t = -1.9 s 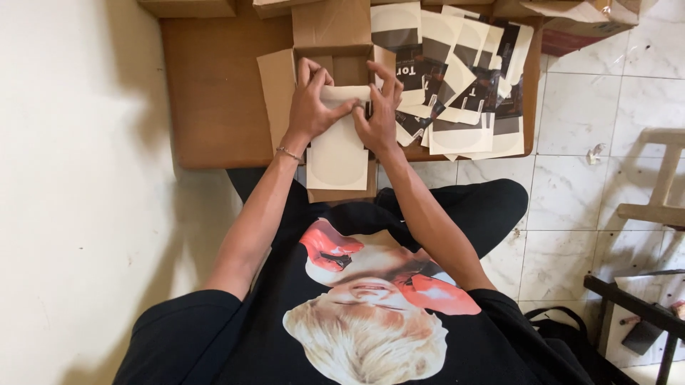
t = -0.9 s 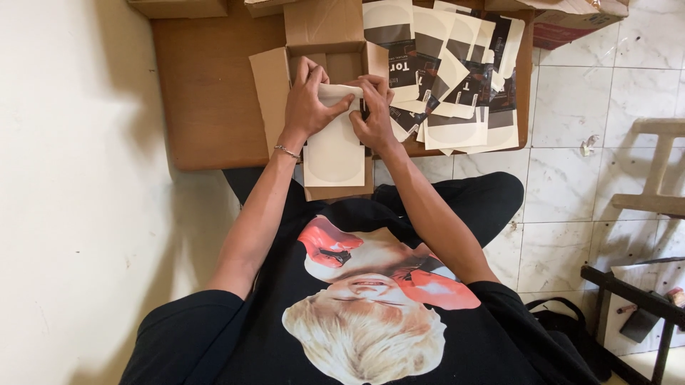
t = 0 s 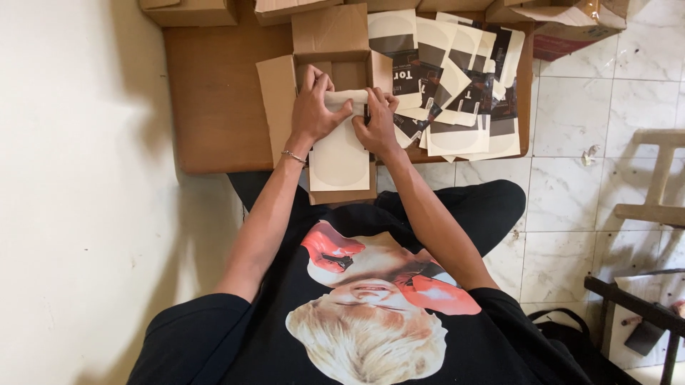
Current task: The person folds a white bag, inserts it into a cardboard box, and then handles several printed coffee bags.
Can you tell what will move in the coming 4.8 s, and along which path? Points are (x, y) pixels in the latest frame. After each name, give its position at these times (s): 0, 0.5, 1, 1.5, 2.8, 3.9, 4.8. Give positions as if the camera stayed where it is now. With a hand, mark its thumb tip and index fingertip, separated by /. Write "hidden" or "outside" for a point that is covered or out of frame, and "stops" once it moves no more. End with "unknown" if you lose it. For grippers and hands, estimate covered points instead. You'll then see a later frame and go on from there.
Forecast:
left hand: (352, 100)/(329, 95) (353, 107)/(331, 98) (361, 108)/(330, 99) (360, 108)/(330, 100) (316, 95)/(317, 72) (314, 103)/(316, 97) (312, 103)/(316, 100)
right hand: (359, 116)/(360, 97) (359, 120)/(360, 100) (365, 121)/(354, 97) (366, 124)/(352, 90) (368, 101)/(366, 92) (369, 100)/(366, 91) (376, 103)/(365, 90)

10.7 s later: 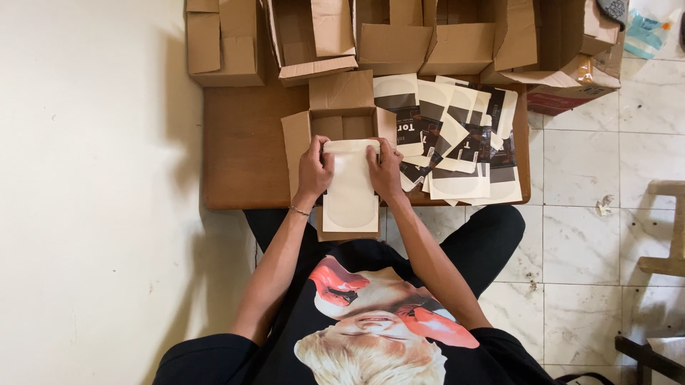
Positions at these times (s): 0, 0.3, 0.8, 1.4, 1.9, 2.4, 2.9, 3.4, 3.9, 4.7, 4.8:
left hand: (329, 153)/(330, 146) (334, 152)/(331, 147) (332, 145)/(331, 146) (349, 152)/(331, 147) (340, 149)/(331, 143) (341, 141)/(334, 135) (350, 146)/(341, 139) (339, 155)/(340, 139) (336, 156)/(343, 142) (347, 153)/(342, 139) (349, 152)/(342, 139)
right hand: (370, 149)/(369, 142) (374, 145)/(370, 141) (365, 148)/(367, 142) (364, 148)/(368, 145) (366, 144)/(371, 148) (356, 142)/(367, 136) (362, 146)/(362, 137) (369, 146)/(362, 138) (361, 148)/(362, 138) stops

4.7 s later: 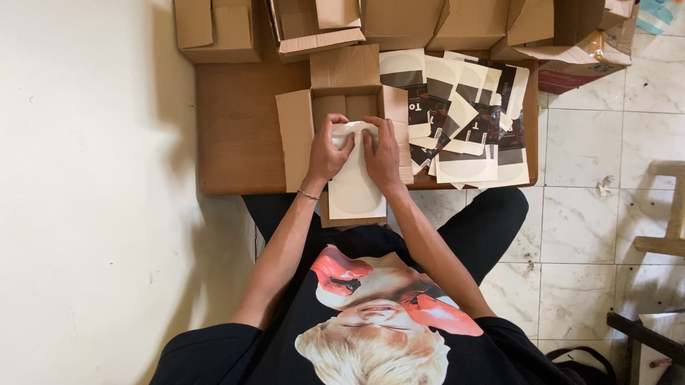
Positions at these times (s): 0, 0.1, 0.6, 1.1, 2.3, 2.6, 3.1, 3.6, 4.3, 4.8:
white coffee pouch with dark Toraja label: (355, 170) (356, 170) (357, 170) (356, 170) (353, 170) (354, 172) (355, 173) (356, 173) (351, 165) (369, 153)
left hand: (351, 137)/(347, 122) (353, 136)/(346, 122) (335, 138)/(344, 124) (352, 136)/(346, 123) (349, 132)/(337, 114) (352, 133)/(340, 120) (356, 136)/(341, 120) (352, 140)/(344, 121) (311, 122)/(329, 117) (362, 148)/(360, 114)
right hand: (367, 131)/(365, 121) (362, 132)/(366, 121) (380, 130)/(372, 111) (358, 133)/(371, 116) (356, 132)/(373, 120) (378, 129)/(369, 119) (358, 134)/(371, 119) (357, 137)/(372, 118) (358, 136)/(366, 127) (370, 143)/(358, 134)

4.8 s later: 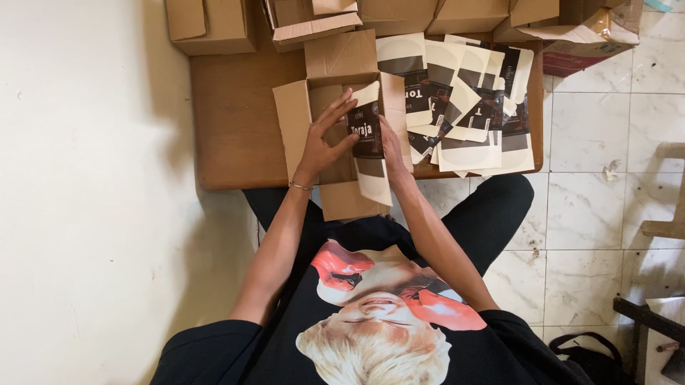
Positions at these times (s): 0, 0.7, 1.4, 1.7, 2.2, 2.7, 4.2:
white coffee pouch with dark Toraja label: (369, 142) (356, 146) (350, 147) (349, 149) (353, 153) stops
left hand: (361, 137)/(358, 102) (333, 119)/(333, 99) (322, 116)/(317, 98) (320, 116)/(323, 103) (328, 118)/(331, 109) (321, 120)/(335, 107) (340, 114)/(340, 112)
right hand: (370, 132)/(357, 123) (372, 125)/(367, 111) (376, 117)/(379, 106) (373, 114)/(378, 111) (382, 114)/(374, 120) stops

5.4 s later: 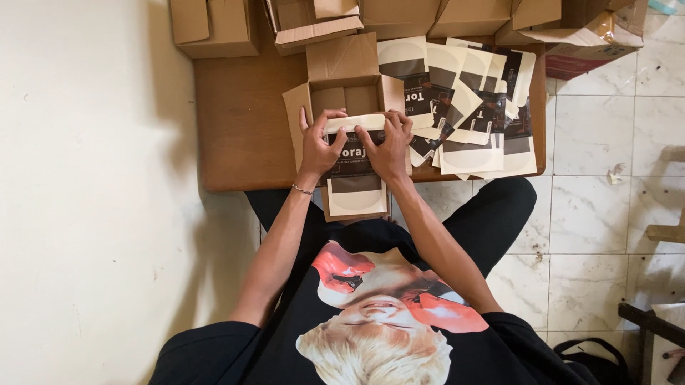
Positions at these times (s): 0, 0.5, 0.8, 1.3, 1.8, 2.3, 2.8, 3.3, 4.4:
right hand: (357, 129)/(373, 130) (363, 127)/(370, 126) (356, 130)/(373, 133) (363, 124)/(375, 133) (365, 123)/(375, 132) (368, 124)/(375, 133) (366, 124)/(375, 132) (358, 126)/(375, 131) (373, 121)/(377, 132)

